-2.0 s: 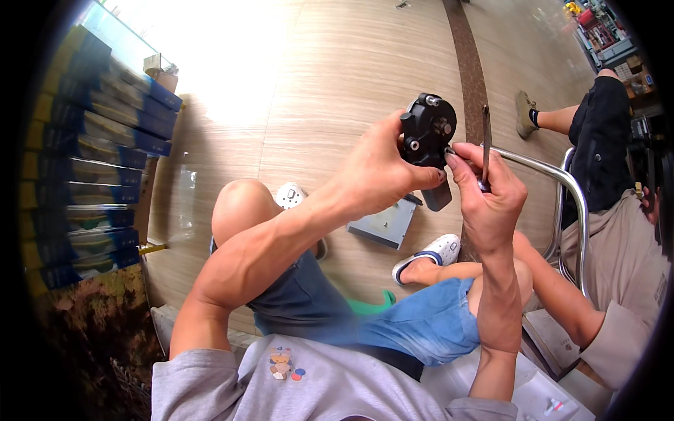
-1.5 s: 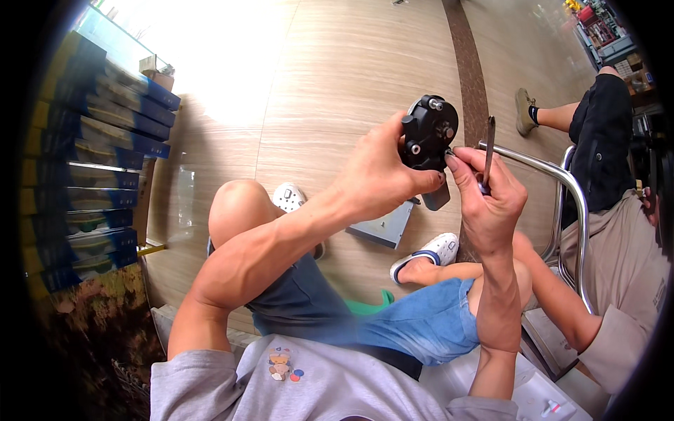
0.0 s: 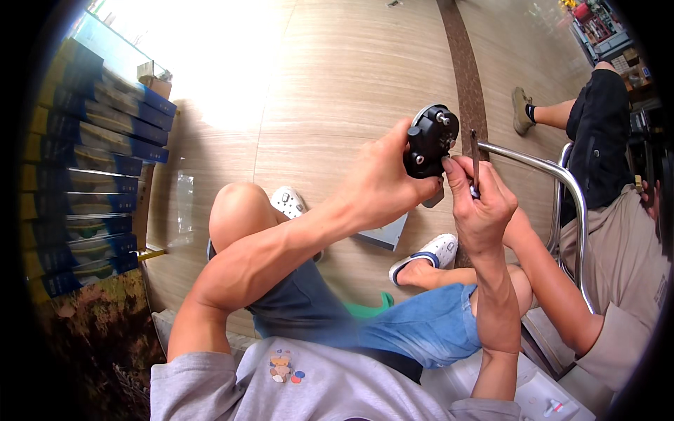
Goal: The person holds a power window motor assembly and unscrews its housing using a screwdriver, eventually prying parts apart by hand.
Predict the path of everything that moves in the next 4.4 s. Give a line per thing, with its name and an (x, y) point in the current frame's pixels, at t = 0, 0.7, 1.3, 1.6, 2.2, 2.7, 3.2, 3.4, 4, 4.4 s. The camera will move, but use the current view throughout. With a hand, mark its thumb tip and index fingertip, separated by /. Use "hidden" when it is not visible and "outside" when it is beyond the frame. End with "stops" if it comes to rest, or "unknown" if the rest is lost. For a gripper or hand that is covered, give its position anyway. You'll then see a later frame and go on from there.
black power window motor assembly: (431, 151) (426, 148) (425, 147) (424, 149) (419, 144) (416, 144) (381, 105) (383, 105) (404, 113) (422, 127)
red-handled screwdriver: (476, 184) (466, 152) (467, 180) (467, 171) (462, 178) (462, 166) (411, 199) (397, 222) (387, 218) (480, 189)
small silver screw: (447, 156) (446, 154) (445, 153) (442, 153) (436, 152) hidden hidden hidden (423, 111) (441, 131)
left hand: (436, 182)/(426, 142) (432, 176)/(420, 141) (434, 174)/(421, 137) (430, 176)/(418, 140) (424, 174)/(415, 138) (421, 174)/(413, 134) (397, 109)/(381, 94) (412, 113)/(397, 96) (421, 135)/(405, 108) (432, 155)/(418, 118)
right hand: (448, 163)/(458, 158) (446, 148)/(452, 153) (446, 164)/(450, 155) (447, 158)/(451, 154) (439, 157)/(448, 153) (435, 149)/(447, 156) (396, 190)/(396, 195) (388, 226)/(394, 220) (384, 222)/(386, 220) (477, 169)/(475, 168)

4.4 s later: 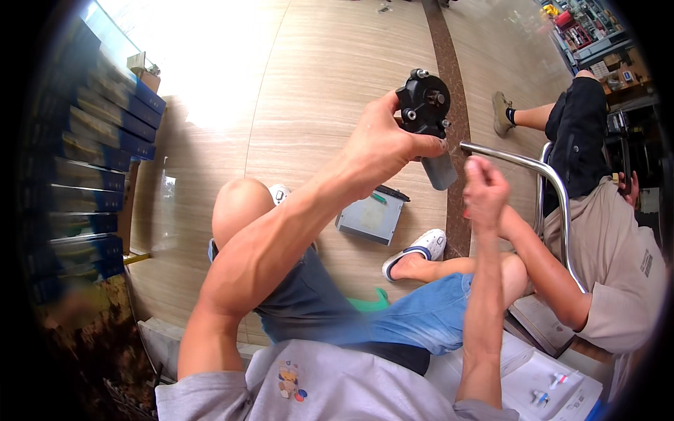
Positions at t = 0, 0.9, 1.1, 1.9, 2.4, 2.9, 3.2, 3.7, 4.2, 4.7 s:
black power window motor assembly: (430, 120) (427, 144) (429, 143) (430, 146) (426, 144) (429, 155) (417, 159) (427, 163) (425, 172) (428, 166)
red-handled screwdriver: (470, 179) (456, 173) (459, 177) (460, 179) (455, 181) (453, 187) (446, 180) (452, 186) (463, 193) (457, 193)
small silver screw: hidden (424, 157) (425, 157) (426, 160) (422, 158) (425, 167) (418, 165) (426, 171) (433, 176) (426, 178)
left hand: (441, 143)/(424, 112) (427, 170)/(413, 145) (429, 169)/(417, 139) (428, 172)/(417, 141) (421, 171)/(411, 135) (426, 180)/(415, 155) (427, 181)/(408, 160) (422, 191)/(409, 164) (430, 197)/(417, 169) (425, 192)/(412, 172)
right hand: (467, 161)/(464, 160) (426, 165)/(429, 158) (430, 166)/(435, 160) (428, 168)/(433, 161) (425, 167)/(428, 161) (432, 173)/(433, 169) (425, 172)/(427, 165) (428, 177)/(430, 177) (437, 182)/(438, 175) (429, 184)/(432, 174)

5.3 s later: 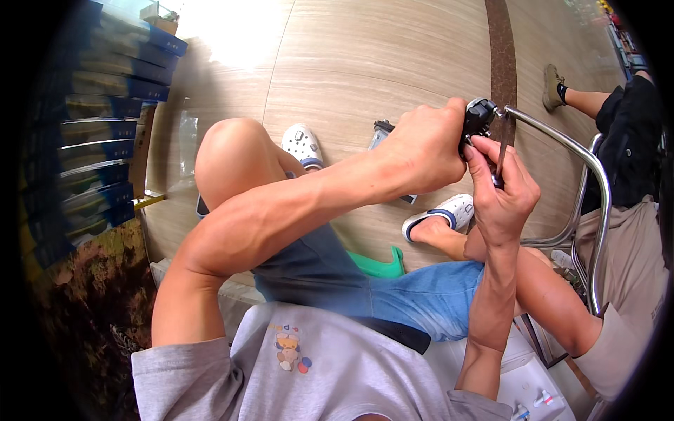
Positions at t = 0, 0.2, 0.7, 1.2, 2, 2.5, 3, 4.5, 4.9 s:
black power window motor assembly: (475, 123) (477, 123) (478, 124) (459, 122) (484, 126) (440, 59) (457, 79) (459, 69) (463, 78)
red-handled screwdriver: (498, 172) (498, 174) (497, 173) (478, 153) (570, 201) (558, 124) (545, 116) (587, 148) (593, 143)
small silver screw: hidden hidden hidden hidden (511, 134) (465, 71) (478, 89) hidden (484, 88)
small silver screw: (469, 140) (470, 139) (471, 139) (466, 126) (454, 93) (417, 55) (435, 65) (446, 57) (450, 63)
left hand: (465, 151)/(451, 126) (467, 151)/(453, 125) (463, 151)/(453, 128) (448, 151)/(441, 130) (504, 140)/(503, 107) (455, 64)/(448, 44) (466, 66)/(463, 63) (467, 59)/(463, 58) (467, 70)/(460, 71)
right hand: (471, 150)/(478, 137) (471, 148)/(480, 138) (473, 146)/(481, 139) (458, 134)/(467, 144) (580, 181)/(565, 176) (554, 111)/(558, 88) (549, 114)/(551, 86) (636, 210)/(663, 175) unknown

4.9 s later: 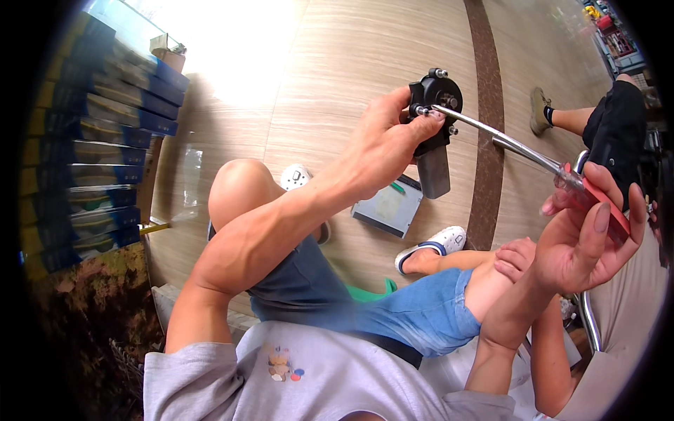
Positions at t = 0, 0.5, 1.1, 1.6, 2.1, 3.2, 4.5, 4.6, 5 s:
black power window motor assembly: (434, 123) (427, 113) (422, 109) (420, 110) (413, 109) (403, 93) (422, 114) (411, 114) (420, 121)
red-handled screwdriver: (553, 168) (539, 147) (536, 138) (531, 129) (520, 136) (517, 114) (512, 140) (501, 135) (507, 154)
small silver screw: (454, 131) (448, 120) (443, 115) (440, 114) (431, 118) hidden hidden hidden hidden
small silver screw: (422, 111) (411, 98) (405, 92) (403, 93) (397, 95) (424, 82) (416, 98) (401, 98) (419, 113)
left hand: (437, 116)/(432, 116) (429, 106)/(428, 105) (424, 101)/(425, 100) (422, 102)/(421, 101) (416, 104)/(412, 102) (399, 78)/(399, 66) (427, 106)/(422, 98) (418, 107)/(412, 98) (426, 112)/(421, 106)
right hand: (608, 216)/(633, 176) (604, 188)/(627, 143) (592, 168)/(617, 127) (585, 156)/(616, 120) (565, 157)/(613, 121) (518, 121)/(558, 83) (530, 147)/(555, 123) (529, 145)/(556, 119) (536, 178)/(560, 146)

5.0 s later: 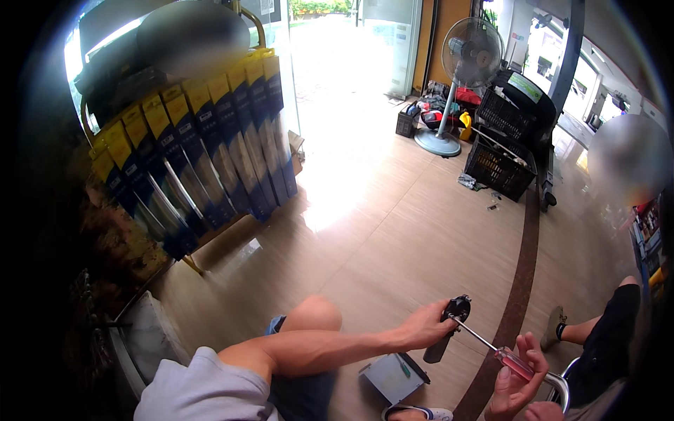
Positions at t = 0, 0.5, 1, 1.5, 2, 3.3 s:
black power window motor assembly: (450, 321) (458, 328) (463, 323) stops
red-handled screwdriver: (497, 352) (503, 362) (507, 360) stops
right hand: (511, 367)/(535, 347) (522, 377)/(551, 356) (525, 377)/(560, 357) (526, 373)/(555, 350) (535, 370)/(564, 350) (536, 370)/(560, 350)

